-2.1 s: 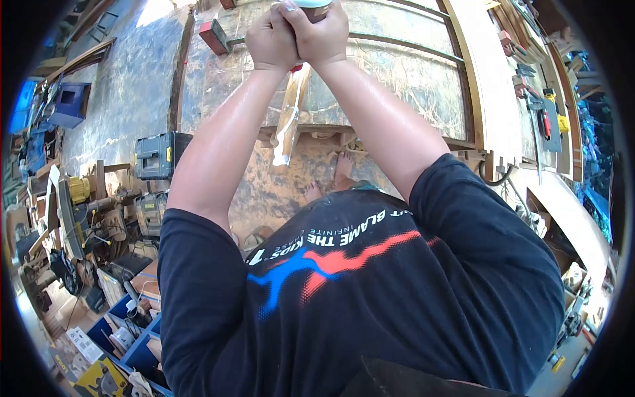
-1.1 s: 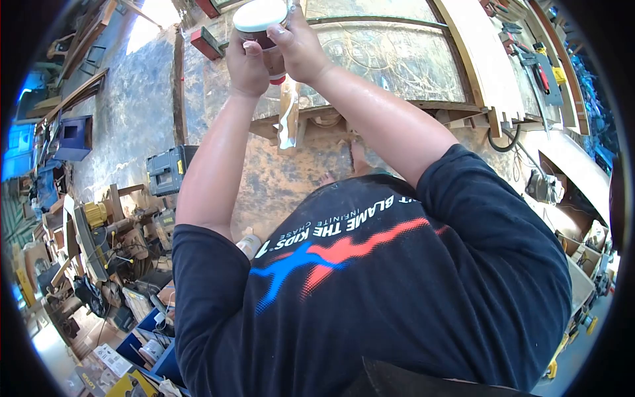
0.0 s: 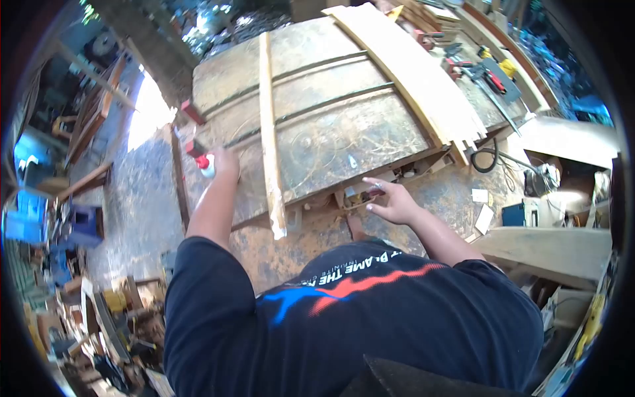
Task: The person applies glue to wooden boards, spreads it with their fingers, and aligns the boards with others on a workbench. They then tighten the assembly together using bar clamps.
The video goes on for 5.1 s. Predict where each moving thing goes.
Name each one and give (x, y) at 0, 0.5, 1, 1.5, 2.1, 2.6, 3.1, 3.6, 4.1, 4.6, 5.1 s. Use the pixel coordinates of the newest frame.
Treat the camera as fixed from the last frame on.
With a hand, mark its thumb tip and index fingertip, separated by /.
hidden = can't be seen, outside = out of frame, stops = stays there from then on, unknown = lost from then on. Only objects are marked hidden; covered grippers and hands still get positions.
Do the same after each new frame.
glue bottle with red cap: (207, 167) (222, 168) stops
long narrow wooden board: (267, 121) (267, 121) (267, 121) (267, 121) (278, 170) (277, 168) (278, 169) (277, 159) stops
left hand: (231, 167)/(227, 163) (247, 169)/(249, 157) (250, 243)/(274, 233) (253, 251)/(281, 239) (249, 256)/(280, 241) (250, 255)/(280, 241) (251, 253)/(280, 241) (250, 248)/(279, 237) stops
right hand: (371, 209)/(367, 178) (399, 209)/(400, 184) (312, 240)/(293, 215) (300, 264)/(281, 243) (296, 259)/(277, 238) (310, 262)/(288, 252) (298, 244)/(279, 224) (298, 235)/(281, 213) (296, 233)/(275, 208) (297, 232)/(279, 208) (293, 205)/(277, 177)

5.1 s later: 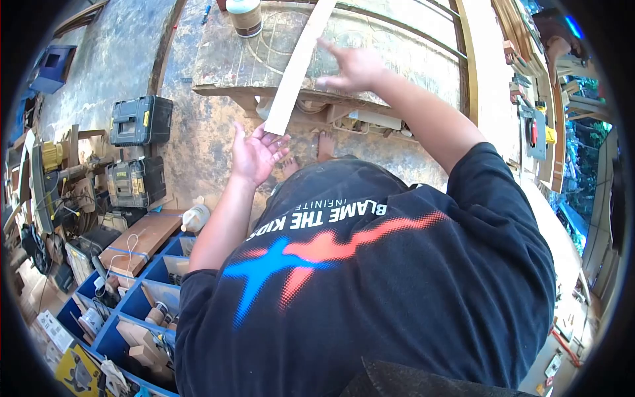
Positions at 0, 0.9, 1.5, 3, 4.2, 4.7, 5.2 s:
long narrow wooden board: (310, 40) (311, 31) (316, 28) (330, 16) (321, 16) stops
left hand: (235, 123)/(274, 122) (262, 124)/(276, 115) (260, 125)/(273, 117) (252, 144)/(264, 138) (233, 175)/(246, 165) (234, 172)/(245, 164) (236, 170)/(248, 163)
right hand: (317, 96)/(312, 57) (302, 145)/(275, 106) (316, 103)/(302, 69) (342, 28)/(338, 7) (337, 16)/outside outside (348, 3)/outside

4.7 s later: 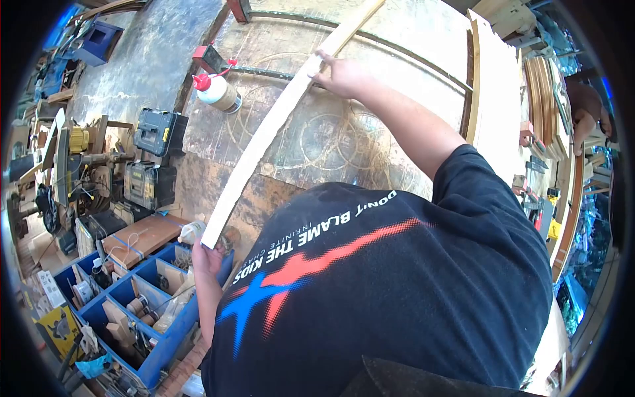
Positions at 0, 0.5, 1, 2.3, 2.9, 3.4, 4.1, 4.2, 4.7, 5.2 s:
long narrow wooden board: (281, 111) (278, 115) (267, 118) (248, 135) (266, 116) (268, 111) (279, 109) (278, 112) (280, 113) (286, 107)
left hand: (202, 234)/(211, 229) (203, 233)/(211, 231) (200, 231)/(210, 232) (196, 226)/(203, 219) (196, 234)/(190, 223) (187, 243)/(183, 231) (209, 248)/(197, 234) (211, 249)/(200, 235) (216, 247)/(207, 233) (216, 246)/(207, 232)
right hand: (307, 87)/(315, 62) (311, 94)/(322, 57) (282, 125)/(294, 82) (229, 188)/(224, 146) (311, 87)/(321, 49) (320, 92)/(326, 50) (331, 93)/(326, 65) (330, 92)/(326, 65) (328, 76)/(327, 45) (341, 72)/(336, 47)

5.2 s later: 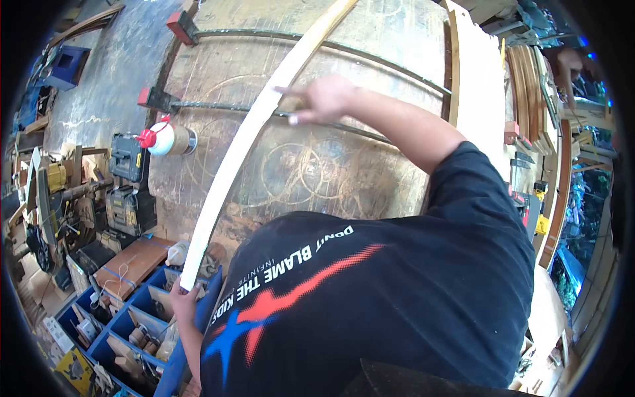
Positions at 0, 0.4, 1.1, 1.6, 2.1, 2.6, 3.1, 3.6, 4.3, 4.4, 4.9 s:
long narrow wooden board: (247, 134) (252, 125) (251, 126) (254, 119) stops
left hand: (198, 286)/(188, 274) (194, 283)/(181, 271) (198, 282)/(182, 272) (196, 282)/(182, 273) (196, 286)/(183, 274) (196, 284)/(181, 273) (194, 283)/(178, 271) (193, 283)/(178, 270) (191, 284)/(176, 270) (190, 284)/(175, 270) (180, 280)/(164, 269)
right hand: (294, 102)/(289, 69) (312, 74)/(316, 47) (314, 66)/(314, 39) (338, 20)/(350, 4) (342, 35)/(343, 13) (364, 2)/outside (353, 3)/outside (358, 2)/outside (355, 7)/outside (353, 13)/outside (356, 1)/outside

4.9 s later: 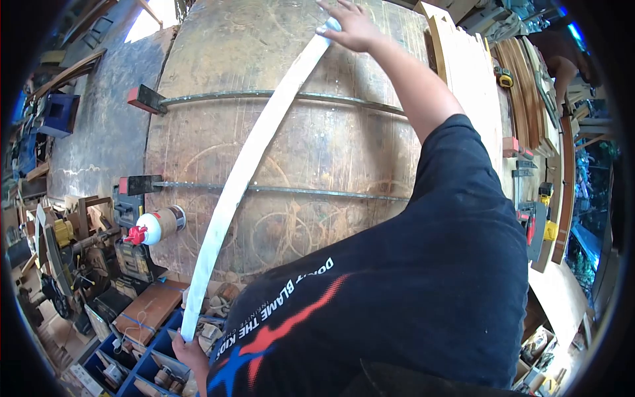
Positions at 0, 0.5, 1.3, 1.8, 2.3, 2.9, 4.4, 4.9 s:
right hand: (318, 35)/(321, 4) (311, 43)/(298, 20) (304, 66)/(289, 31) (308, 82)/(300, 52) (308, 101)/(301, 66) (297, 127)/(289, 90) (324, 65)/(323, 44) (277, 139)/(269, 104)

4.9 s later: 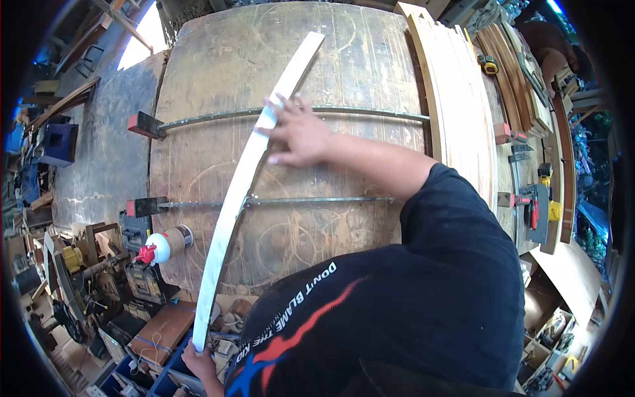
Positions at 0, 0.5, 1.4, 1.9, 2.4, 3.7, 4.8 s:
long narrow wooden board: (241, 185) (233, 195) (221, 242) (220, 250) (224, 232) (217, 262) (220, 289)
left hand: (210, 351)/(192, 342) (205, 351)/(189, 343) (215, 353)/(205, 345) (215, 352)/(207, 345) (212, 354)/(209, 346) (214, 364)/(201, 356) (224, 371)/(209, 361)
right hand: (271, 153)/(261, 121) (271, 149)/(265, 111) (249, 264)/(214, 234) (246, 264)/(210, 248) (250, 191)/(248, 147) (241, 300)/(211, 272) (257, 306)/(226, 284)

